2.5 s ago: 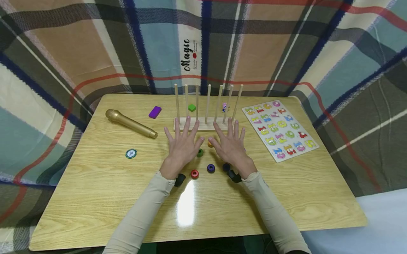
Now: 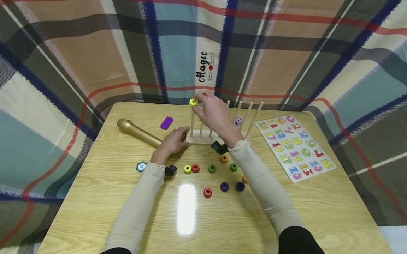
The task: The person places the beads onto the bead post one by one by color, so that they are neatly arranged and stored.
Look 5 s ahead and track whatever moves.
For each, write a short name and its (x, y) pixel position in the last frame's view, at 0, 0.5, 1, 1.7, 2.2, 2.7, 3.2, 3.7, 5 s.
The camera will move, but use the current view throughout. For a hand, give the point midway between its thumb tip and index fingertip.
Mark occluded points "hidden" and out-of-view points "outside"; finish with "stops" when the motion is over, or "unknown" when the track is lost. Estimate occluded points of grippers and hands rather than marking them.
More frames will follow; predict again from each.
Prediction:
yellow bead: (193, 102) (191, 135) stops
yellow bead: (188, 169) (188, 169) (188, 171) (197, 104) (193, 99) (191, 131) stops
red bead: (195, 168) (195, 168) (195, 168) (195, 168) (195, 168) (195, 168) (196, 168) (195, 169) (202, 109)
right hand: (187, 102) (188, 113) (183, 172) (192, 106) (188, 100) (189, 101) (187, 162) (190, 169) (199, 101)

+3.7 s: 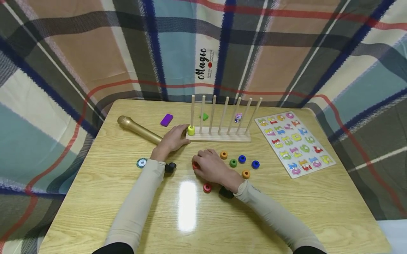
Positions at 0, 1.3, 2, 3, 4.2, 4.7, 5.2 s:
red bead: (195, 166) (202, 106) (200, 132) stops
red bead: (207, 188) (207, 188) (208, 188) (208, 102) (201, 128) stops
right hand: (189, 165) (198, 98) (202, 175) (203, 106) (205, 99) (216, 141) (214, 165)

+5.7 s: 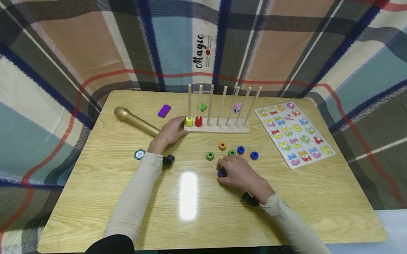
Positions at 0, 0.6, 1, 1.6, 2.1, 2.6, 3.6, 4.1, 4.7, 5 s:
dark purple bead: (222, 173) (220, 110) (213, 85) (215, 88) (208, 124) stops
dark purple bead: (238, 173) (238, 173) (238, 173) (238, 173) (238, 173) (238, 172) (216, 84) (213, 85) (208, 121) (208, 121)
right hand: (215, 175) (212, 112) (206, 85) (205, 86) (217, 126) (231, 173) (211, 86) (207, 85) (209, 109) (203, 151)

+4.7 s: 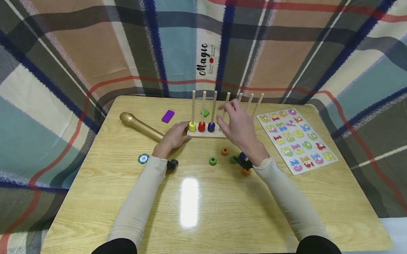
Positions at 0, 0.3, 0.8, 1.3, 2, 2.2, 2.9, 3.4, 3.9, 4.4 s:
green bead: (213, 161) (213, 161) (213, 161) (226, 119) (228, 95) (227, 96) (221, 130) stops
green bead: (233, 159) (233, 159) (233, 159) (233, 159) (233, 159) (233, 159) (233, 159) (233, 159) (234, 106) (229, 93)
right hand: (213, 114) (207, 155) (207, 162) (219, 121) (222, 94) (222, 96) (226, 142) (227, 158) (228, 107) (223, 93)

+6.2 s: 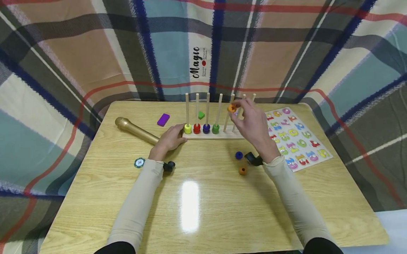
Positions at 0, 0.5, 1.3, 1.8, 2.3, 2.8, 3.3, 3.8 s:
orange bead: (231, 108) (233, 94) (225, 131) stops
orange bead: (243, 171) (243, 171) (243, 171) (243, 169) (238, 146) (235, 95) (232, 96) (225, 128)
right hand: (227, 110) (229, 94) (234, 117) (239, 169) (232, 147) (229, 96) (227, 94) (234, 115)

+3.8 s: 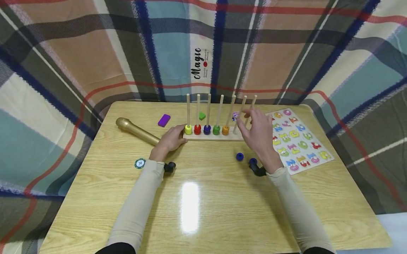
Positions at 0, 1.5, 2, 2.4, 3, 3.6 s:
blue bead: (240, 157) (247, 96) (235, 131) stops
blue bead: (252, 162) (252, 162) (252, 162) (252, 162) (249, 155) (250, 98)
right hand: (235, 116) (242, 96) (242, 100) (246, 134) (243, 152) (243, 98)

